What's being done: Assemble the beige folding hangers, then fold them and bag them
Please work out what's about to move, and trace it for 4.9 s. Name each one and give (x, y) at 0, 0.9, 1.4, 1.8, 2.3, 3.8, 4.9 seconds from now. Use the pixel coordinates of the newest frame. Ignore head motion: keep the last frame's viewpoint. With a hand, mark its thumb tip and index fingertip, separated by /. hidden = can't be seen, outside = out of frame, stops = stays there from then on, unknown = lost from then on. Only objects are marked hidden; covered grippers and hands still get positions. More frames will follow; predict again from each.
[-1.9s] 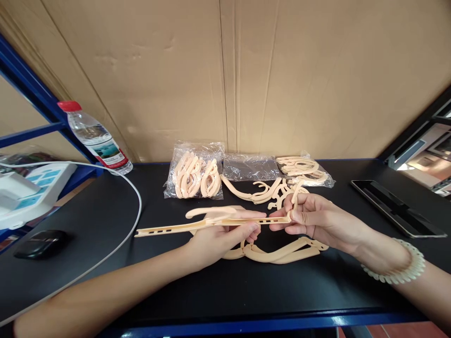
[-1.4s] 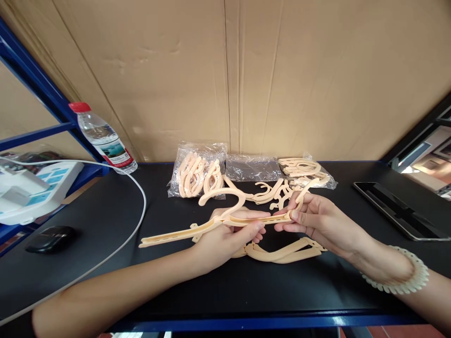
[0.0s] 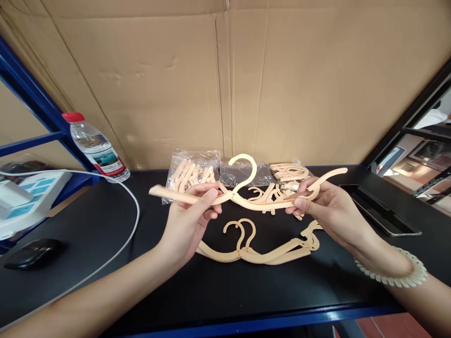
beige folding hanger: (233, 195) (247, 242) (245, 239) (246, 235) stops
beige folding hanger: (247, 202) (247, 202) (247, 202) (247, 202) (247, 202) (259, 194) (236, 218)
left hand: (219, 193)/(219, 189) (203, 234)/(197, 236) (202, 233)/(198, 239) (207, 246)/(206, 242) (227, 240)/(230, 239) (257, 244)/(259, 246) (255, 218)/(253, 216)
right hand: (293, 201)/(301, 196) (327, 223)/(322, 213) (314, 218)/(311, 222) (323, 216)/(316, 221) (303, 184)/(300, 185) (292, 182)/(281, 185) (288, 206)/(267, 213)

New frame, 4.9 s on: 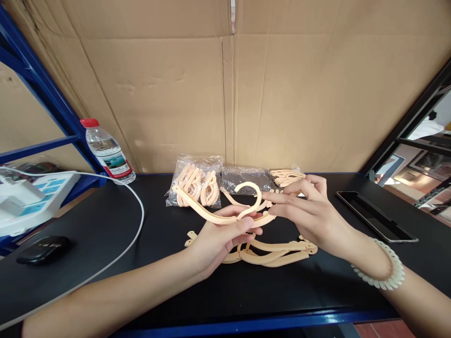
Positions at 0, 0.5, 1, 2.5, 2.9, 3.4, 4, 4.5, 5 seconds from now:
beige folding hanger: (238, 218) (225, 213) (223, 214) (223, 211) (225, 211) (227, 212) (228, 215) (233, 219) (229, 217)
beige hanger end clip: hidden hidden (293, 199) (304, 184) (295, 185) (285, 194) (286, 193) (285, 197) (290, 193)
left hand: (255, 217)/(253, 217) (238, 207)/(244, 209) (237, 208)/(242, 210) (237, 208)/(242, 211) (241, 211)/(243, 213) (239, 216)/(244, 219) (240, 218)/(243, 222) (242, 222)/(249, 221) (240, 219)/(247, 218)
right hand: (286, 208)/(267, 214) (295, 185)/(286, 185) (288, 198)/(281, 202) (297, 186)/(292, 186) (288, 191)/(286, 190) (280, 202)/(281, 206) (279, 207)/(288, 209) (280, 211)/(288, 211) (279, 207)/(288, 209)

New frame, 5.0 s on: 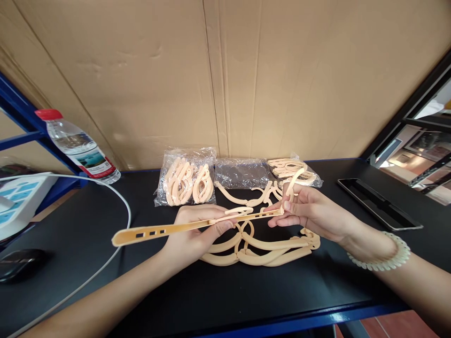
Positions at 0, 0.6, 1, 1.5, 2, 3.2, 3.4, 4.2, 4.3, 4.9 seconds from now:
beige folding hanger: (222, 220) (219, 218) (219, 216) (223, 215) (246, 222) (244, 239) stops
beige folding hanger: (248, 202) (248, 202) (248, 202) (248, 202) (248, 202) (248, 202) (249, 204) (255, 200) (244, 223) (237, 217)
beige hanger end clip: (291, 189) (302, 184) (297, 180) (303, 175) (330, 196) (312, 220) hidden hidden hidden hidden
left hand: (235, 221)/(243, 219) (233, 216)/(236, 217) (231, 211)/(234, 213) (226, 203)/(231, 206) (201, 227)/(196, 214) (218, 228)/(222, 229) (235, 222)/(238, 227) (248, 218)/(248, 210) (247, 214)/(247, 203) (237, 211)/(238, 207)
right hand: (279, 205)/(288, 205) (279, 199)/(287, 199) (282, 186)/(282, 193) (313, 163)/(314, 168) (334, 187)/(329, 187) (287, 191)/(285, 195) (260, 201)/(261, 202) (266, 199)/(264, 199) (262, 211)/(256, 210) (255, 214)/(260, 196)

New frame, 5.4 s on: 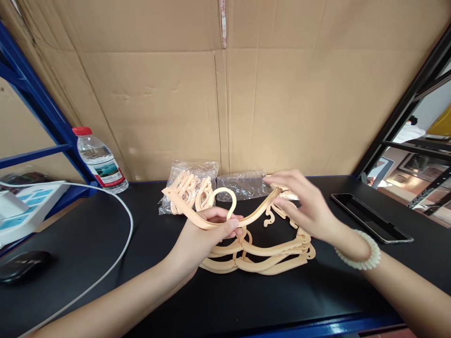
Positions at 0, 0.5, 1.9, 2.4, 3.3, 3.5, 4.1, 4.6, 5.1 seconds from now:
beige folding hanger: (227, 224) (227, 219) (223, 216) (223, 208) stops
beige hanger end clip: (270, 216) (270, 217) (302, 186) (290, 181) (280, 190) (279, 190) (284, 186) (286, 187) (289, 186)
left hand: (241, 220)/(238, 224) (240, 217)/(237, 221) (235, 213)/(230, 221) (233, 211)/(227, 217) (232, 217)/(232, 216) (231, 215)/(232, 217) (230, 213)/(232, 216) (229, 212)/(227, 214) (230, 210)/(227, 215)
right hand: (274, 200)/(265, 183) (268, 216)/(267, 219) (287, 178)/(295, 190) (281, 189)/(283, 190) (273, 202)/(279, 203) (272, 204)/(279, 204) (270, 201)/(277, 204) stops

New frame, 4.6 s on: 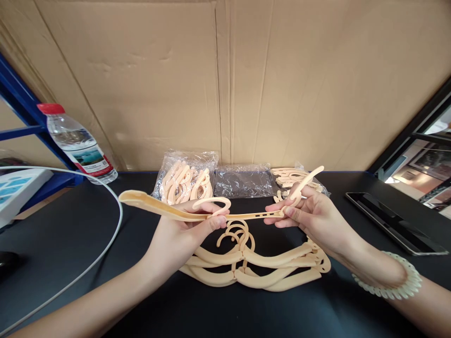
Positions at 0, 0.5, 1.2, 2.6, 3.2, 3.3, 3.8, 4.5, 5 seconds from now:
beige folding hanger: (217, 216) (218, 217) (221, 217) (248, 257) (250, 261) (249, 258) (260, 274) (282, 268) (276, 262)
stack of beige hangers: (237, 274) (237, 274) (237, 274) (237, 274) (237, 274) (243, 275) (256, 281) (280, 275) (275, 273)
beige hanger end clip: (302, 186) (305, 185) (305, 181) (331, 242) hidden hidden hidden hidden hidden
bunch of beige hanger clips: (305, 223) (305, 223) (305, 223) (305, 223) (305, 223) (305, 223) (305, 223) (295, 213) (273, 214)
left hand: (229, 215)/(225, 217) (229, 214)/(226, 218) (227, 208)/(225, 212) (207, 251)/(201, 249) (224, 282)/(220, 247) (227, 305)/(226, 251) (238, 296)/(224, 287) (254, 284)/(245, 282) (254, 281)/(243, 276)
right hand: (278, 204)/(286, 206) (278, 203)/(287, 204) (283, 200)/(290, 181) (320, 253)/(323, 223) (312, 260)/(307, 227) (283, 304)/(275, 243) (292, 293)/(304, 295) (284, 222)/(305, 220) (282, 224)/(276, 219)

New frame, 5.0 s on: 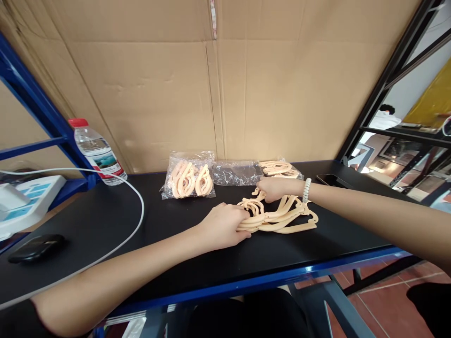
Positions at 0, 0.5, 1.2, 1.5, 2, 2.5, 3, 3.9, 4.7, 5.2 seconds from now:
beige folding hanger: (262, 216) (268, 205) (274, 205) (271, 206) (271, 206) (271, 206) (267, 211) (286, 202) (289, 214) (291, 218)
stack of beige hangers: (262, 223) (268, 213) (274, 211) (266, 214) stops
bunch of beige hanger clips: (261, 192) (253, 166) (233, 149) (215, 176) (201, 199) (214, 203) stops
beige hanger end clip: hidden hidden hidden hidden hidden (207, 219) (211, 219) (206, 238) (213, 234) (217, 236)
left hand: (249, 234)/(241, 232) (258, 223)/(249, 219) (263, 220)/(257, 209) (235, 225)/(231, 220) (189, 228)/(167, 236) (202, 221)/(197, 221) (205, 223)/(203, 230) (202, 224)/(202, 228) (196, 239)/(208, 238) (199, 235)/(209, 234)
right hand: (269, 200)/(264, 197) (267, 173)/(267, 172) (248, 158)/(250, 153) (231, 180)/(233, 179) (215, 205)/(213, 204) (247, 181)/(246, 184) (273, 215)/(270, 203) (291, 199)/(288, 195) (296, 213)/(302, 208) (304, 218)/(311, 220)

